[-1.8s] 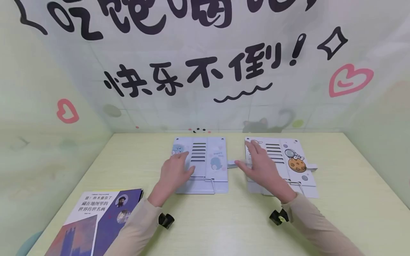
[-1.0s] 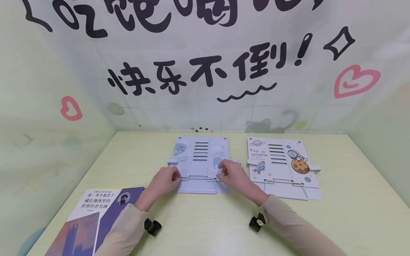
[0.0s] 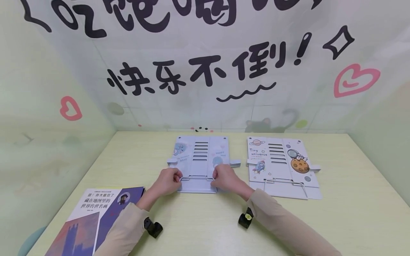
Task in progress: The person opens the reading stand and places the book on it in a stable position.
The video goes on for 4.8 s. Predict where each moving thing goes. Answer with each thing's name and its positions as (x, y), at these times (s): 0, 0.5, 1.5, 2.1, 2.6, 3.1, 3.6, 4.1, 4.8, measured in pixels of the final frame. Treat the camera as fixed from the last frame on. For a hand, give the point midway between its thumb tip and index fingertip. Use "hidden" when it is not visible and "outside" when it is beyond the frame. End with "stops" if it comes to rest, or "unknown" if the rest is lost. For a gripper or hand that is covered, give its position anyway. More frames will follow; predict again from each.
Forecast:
left hand: (174, 181) (175, 181) (173, 183) (174, 185) (174, 186) (165, 152) (168, 151) (168, 151) (162, 148)
right hand: (208, 183) (208, 182) (208, 183) (207, 185) (208, 186) (216, 153) (220, 152) (222, 151) (223, 148)

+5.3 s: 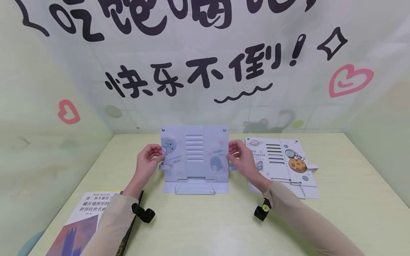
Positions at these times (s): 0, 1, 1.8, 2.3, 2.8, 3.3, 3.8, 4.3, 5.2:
light blue folding reading stand: (195, 158) (193, 168) (187, 171) (187, 172) (185, 172) (179, 171) (173, 170) (175, 170) (187, 171)
left hand: (157, 152) (165, 144) (176, 138) (176, 143) (178, 181) (170, 182) (163, 183) (165, 182) (180, 183)
right hand: (221, 150) (208, 184) (186, 195) (180, 196) (178, 194) (177, 193) (196, 188) (199, 187) (202, 183)

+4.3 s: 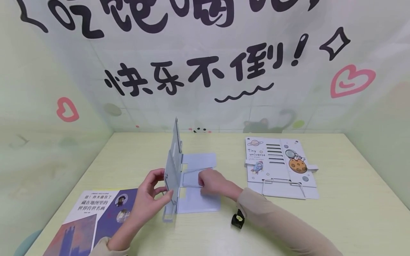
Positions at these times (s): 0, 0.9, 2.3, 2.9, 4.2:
light blue folding reading stand: (175, 170) (187, 170) (192, 170) (191, 169) (190, 165)
left hand: (165, 182) (180, 183) (178, 142) (189, 134) (175, 133)
right hand: (199, 187) (202, 183) (193, 196) (185, 198) (198, 190)

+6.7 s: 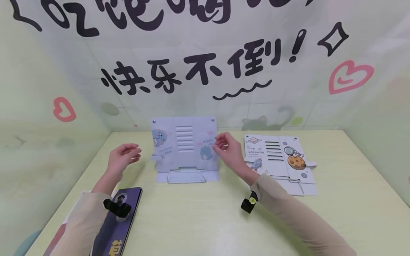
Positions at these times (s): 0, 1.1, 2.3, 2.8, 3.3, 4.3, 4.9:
light blue folding reading stand: (186, 149) (183, 177) stops
purple and white Monet book: (115, 226) hidden (91, 228) (94, 217) (119, 186) (178, 129) (187, 132)
right hand: (208, 144) (134, 213) (124, 214) (128, 198) (149, 167) (206, 116) (212, 119)

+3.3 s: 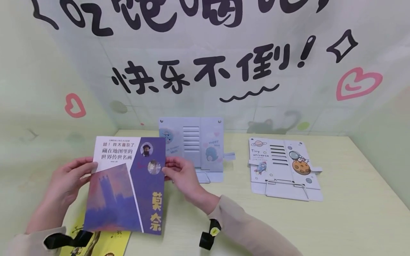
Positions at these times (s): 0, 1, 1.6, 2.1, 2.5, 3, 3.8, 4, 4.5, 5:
purple and white Monet book: (127, 183) (186, 129) (194, 132) (193, 142) stops
left hand: (92, 161) (147, 117) (159, 119) (159, 128) (159, 128) (157, 130) (193, 140) (208, 143) (232, 148) (252, 162)
right hand: (157, 165) (214, 117) (219, 121) (216, 129) (216, 129) (216, 130) (238, 140) (249, 144) (270, 153) (285, 163)

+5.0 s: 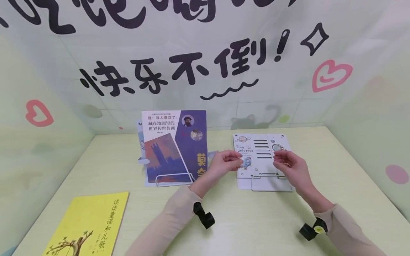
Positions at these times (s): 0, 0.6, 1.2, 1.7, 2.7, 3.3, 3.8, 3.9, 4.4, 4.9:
left hand: (236, 160) (246, 172) (248, 177) (247, 178) (250, 180) (243, 163) (234, 152) (233, 152) (233, 152) (234, 148)
right hand: (267, 158) (278, 169) (281, 176) (281, 179) (287, 187) (286, 168) (293, 153) (292, 153) (288, 154) (291, 152)

